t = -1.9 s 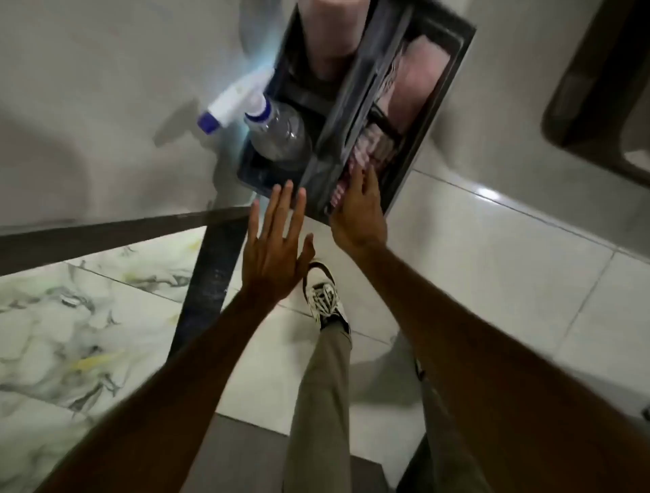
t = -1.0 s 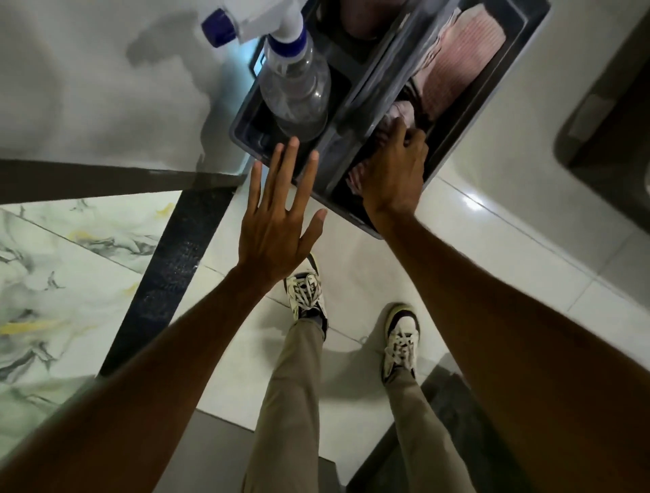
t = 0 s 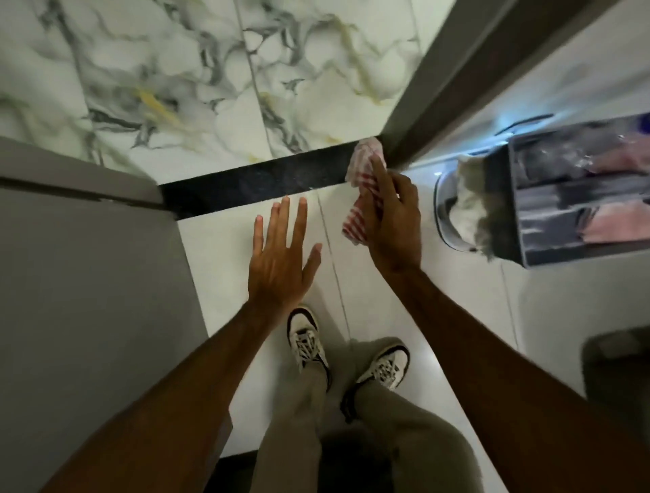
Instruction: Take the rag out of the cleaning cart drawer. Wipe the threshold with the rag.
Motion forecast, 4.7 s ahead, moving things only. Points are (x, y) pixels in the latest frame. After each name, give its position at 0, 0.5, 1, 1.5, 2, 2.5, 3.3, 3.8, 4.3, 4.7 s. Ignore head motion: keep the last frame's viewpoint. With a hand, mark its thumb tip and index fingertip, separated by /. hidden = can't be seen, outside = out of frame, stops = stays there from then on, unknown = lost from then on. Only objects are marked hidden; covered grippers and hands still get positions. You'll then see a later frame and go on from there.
red and white checkered rag: (363, 185) (330, 183) (335, 155) (344, 148) (334, 153) (336, 157) (343, 155) (320, 156) (296, 161) (305, 162)
left hand: (318, 240)/(298, 201) (299, 236)/(289, 215) (313, 219)/(306, 198) (312, 217)/(306, 197) (310, 216)/(302, 195) (310, 215)/(302, 195) (310, 215)/(303, 195) (306, 216)/(301, 197) (295, 227)/(287, 209) (278, 228)/(267, 211)
right hand: (365, 191)/(379, 158) (334, 178)/(346, 165) (332, 162)/(343, 144) (336, 153)/(354, 140) (329, 161)/(340, 144) (334, 169)/(340, 151) (337, 163)/(349, 146) (314, 165)/(324, 148) (293, 171)/(299, 152) (301, 172)/(309, 153)

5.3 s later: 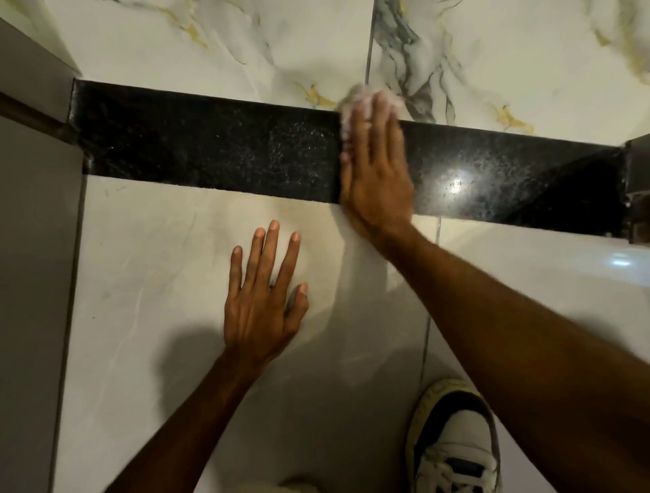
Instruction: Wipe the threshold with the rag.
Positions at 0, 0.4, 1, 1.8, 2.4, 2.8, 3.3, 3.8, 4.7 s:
red and white checkered rag: (366, 116) (388, 124) (301, 121) (322, 145) (229, 118) (235, 127) (180, 119) (180, 109) (399, 148)
left hand: (300, 281)/(288, 234) (292, 280)/(277, 234) (256, 283)/(239, 239) (233, 281)/(212, 241) (218, 280)/(189, 243) (219, 282)/(185, 245) (206, 282)/(165, 255) (207, 282)/(169, 256) (294, 284)/(273, 237)
right hand: (348, 148)/(371, 101) (363, 147)/(396, 107) (291, 154)/(307, 104) (313, 183)/(327, 134) (223, 148)/(228, 97) (231, 161)/(235, 108) (183, 156)/(177, 100) (183, 153)/(180, 94) (374, 180)/(403, 138)

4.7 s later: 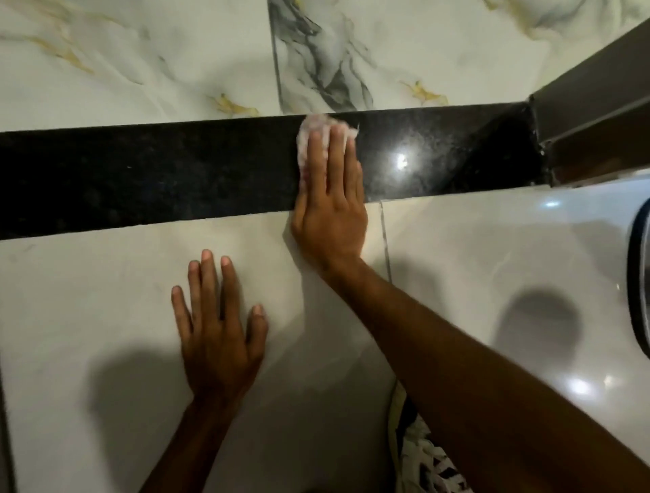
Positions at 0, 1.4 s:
red and white checkered rag: (322, 142) (506, 232)
left hand: (251, 302)/(218, 260) (352, 294)/(320, 236)
right hand: (306, 179)/(324, 131) (504, 265)/(517, 216)

